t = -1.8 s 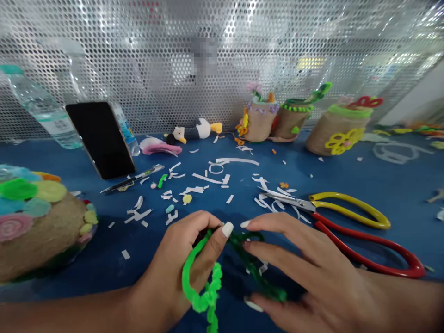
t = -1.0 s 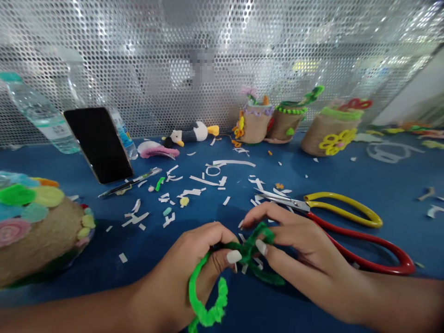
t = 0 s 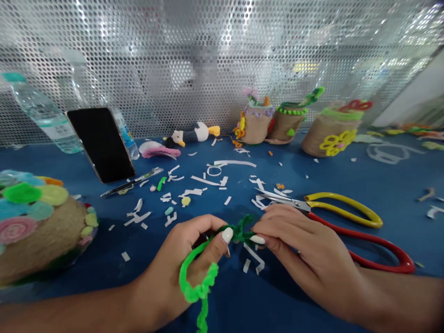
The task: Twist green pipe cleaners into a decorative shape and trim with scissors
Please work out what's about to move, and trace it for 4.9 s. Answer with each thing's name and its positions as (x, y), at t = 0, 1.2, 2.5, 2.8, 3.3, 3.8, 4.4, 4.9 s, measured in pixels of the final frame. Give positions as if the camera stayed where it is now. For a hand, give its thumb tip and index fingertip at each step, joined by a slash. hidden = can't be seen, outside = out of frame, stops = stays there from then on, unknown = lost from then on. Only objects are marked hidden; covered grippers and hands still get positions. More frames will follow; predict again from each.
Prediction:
light and dark green twisted pipe cleaners: (201, 272) (210, 274) (215, 278) (214, 280) (217, 289) (220, 284) (260, 287) (257, 301)
dark green pipe cleaner: (244, 232) (248, 249) (249, 241) (251, 235) (246, 246) (262, 252) (285, 202) (253, 249)
left hand: (232, 233)/(226, 252) (224, 252)/(234, 246) (239, 253)/(231, 226) (236, 249)/(231, 226) (230, 253)/(219, 232) (225, 249)/(217, 230) (236, 257)/(244, 266) (239, 248)/(243, 234)
right hand: (264, 235)/(253, 242) (254, 240)/(253, 257) (261, 251)/(253, 253) (252, 251)/(251, 260) (260, 247)/(271, 256) (251, 239)/(260, 251) (254, 210)/(263, 226) (247, 263)/(268, 279)

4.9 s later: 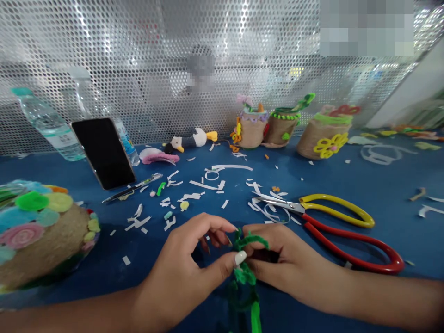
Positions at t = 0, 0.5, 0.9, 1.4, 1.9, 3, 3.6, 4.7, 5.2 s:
light and dark green twisted pipe cleaners: (250, 300) (262, 299) (283, 281) outside stops
dark green pipe cleaner: (247, 250) (229, 257) (215, 237) (231, 262) (234, 239) (243, 264) (241, 255) (247, 279) (260, 323)
left hand: (234, 249)/(237, 235) (218, 245)/(228, 232) (206, 226)/(212, 224) (223, 247)/(227, 252) (219, 242)/(228, 244) (243, 286)/(254, 292) (215, 264)/(236, 253) (230, 273)/(237, 303) (215, 317)/(253, 328)
right hand: (241, 264)/(261, 278) (252, 258)/(273, 274) (261, 236)/(278, 245) (249, 261)/(239, 268) (258, 239)/(247, 229) (278, 304)/(246, 283) (254, 248)/(248, 256) (291, 306)/(248, 282) (277, 332)/outside

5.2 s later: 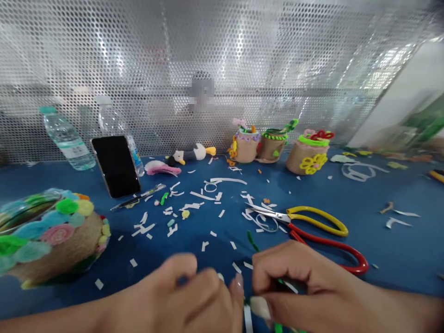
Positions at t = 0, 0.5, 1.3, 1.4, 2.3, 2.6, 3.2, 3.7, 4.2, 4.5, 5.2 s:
dark green pipe cleaner: (247, 301) (239, 263) (236, 265) (236, 266) (231, 263) (230, 268) (232, 270) (231, 261) (232, 255) (234, 261) (236, 265)
left hand: (213, 298)/(242, 305) (215, 264)/(232, 272) (215, 266)/(232, 271) (216, 267)/(231, 273) (216, 272)/(232, 269) (215, 275)/(230, 275) (218, 277)/(229, 282) (218, 265)/(229, 267) (215, 264)/(228, 263) (216, 268)/(230, 267) (219, 273)/(230, 273)
right hand: (259, 306)/(270, 321) (260, 268)/(251, 275) (255, 272)/(237, 276) (255, 275)/(243, 291) (268, 255)/(244, 280) (258, 266)/(237, 281) (252, 266)/(241, 286) (248, 263)/(238, 264) (237, 252)/(242, 260) (236, 256)/(241, 266) (250, 265)/(241, 269)

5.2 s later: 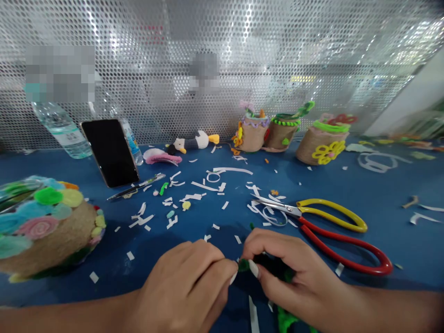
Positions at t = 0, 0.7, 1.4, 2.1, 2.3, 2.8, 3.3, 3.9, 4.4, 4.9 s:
dark green pipe cleaner: (242, 265) (235, 264) (240, 267) (232, 279) (233, 288) (236, 299) (245, 248) (265, 269) (252, 259) (248, 259)
left hand: (222, 273)/(235, 273) (215, 264)/(227, 267) (224, 277)/(235, 279) (229, 292)/(258, 277) (212, 254)/(253, 275) (231, 268)/(236, 281) (229, 246)/(225, 260) (245, 268)/(243, 268) (234, 263)/(234, 282) (225, 273)/(228, 291)
right hand: (257, 265)/(248, 269) (252, 261)/(243, 277) (250, 266)/(255, 291) (242, 265)/(248, 277) (241, 259)/(248, 270) (237, 269)/(249, 285) (262, 274)/(237, 270) (264, 269)/(251, 270) (269, 258)/(270, 274) (264, 262)/(253, 246)

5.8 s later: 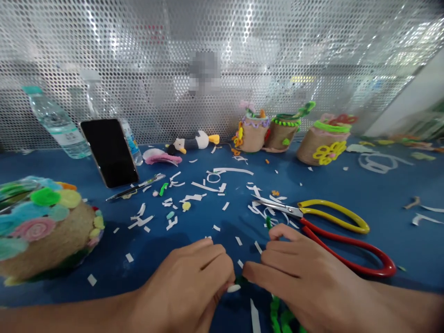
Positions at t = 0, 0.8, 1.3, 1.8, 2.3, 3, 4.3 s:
dark green pipe cleaner: (240, 279) (240, 284) (240, 224) (223, 208) hidden hidden hidden
left hand: (219, 275)/(226, 297) (210, 279)/(216, 306) (214, 236)/(218, 248) (204, 236)/(212, 239) unknown
right hand: (267, 274)/(250, 292) (275, 278)/(247, 299) (297, 228)/(267, 195) (326, 230)/(323, 221) unknown

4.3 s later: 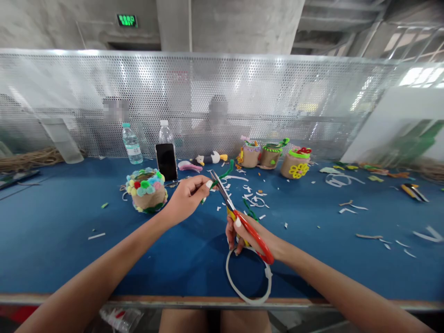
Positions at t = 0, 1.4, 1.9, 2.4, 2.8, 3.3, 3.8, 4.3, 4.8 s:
scissors with red and yellow handles: (238, 216) (239, 219) (241, 220) (240, 220) (269, 198) (277, 188) (279, 197) stops
light and dark green twisted pipe cleaners: (250, 212) (250, 212) (250, 212) (250, 212) (250, 212) (250, 212) (250, 212) (228, 222) (230, 218)
dark green pipe cleaner: (216, 182) (224, 180) (220, 184) (211, 192) (205, 191) (205, 201) hidden hidden hidden
left hand: (214, 183)/(213, 193) (215, 186)/(216, 191) (218, 189)/(216, 196) (216, 188)/(215, 194) (209, 183)/(213, 186) (216, 200)/(212, 202) (219, 203)/(220, 195) (239, 226)/(236, 207) (228, 223)/(232, 214)
right hand: (231, 222)/(231, 230) (223, 225)/(236, 228) (228, 227)/(244, 234) (223, 228)/(240, 235) (260, 192)/(243, 204) (270, 187)/(272, 187) (263, 200)/(264, 201) (236, 210)/(241, 211) (245, 199)/(252, 201)

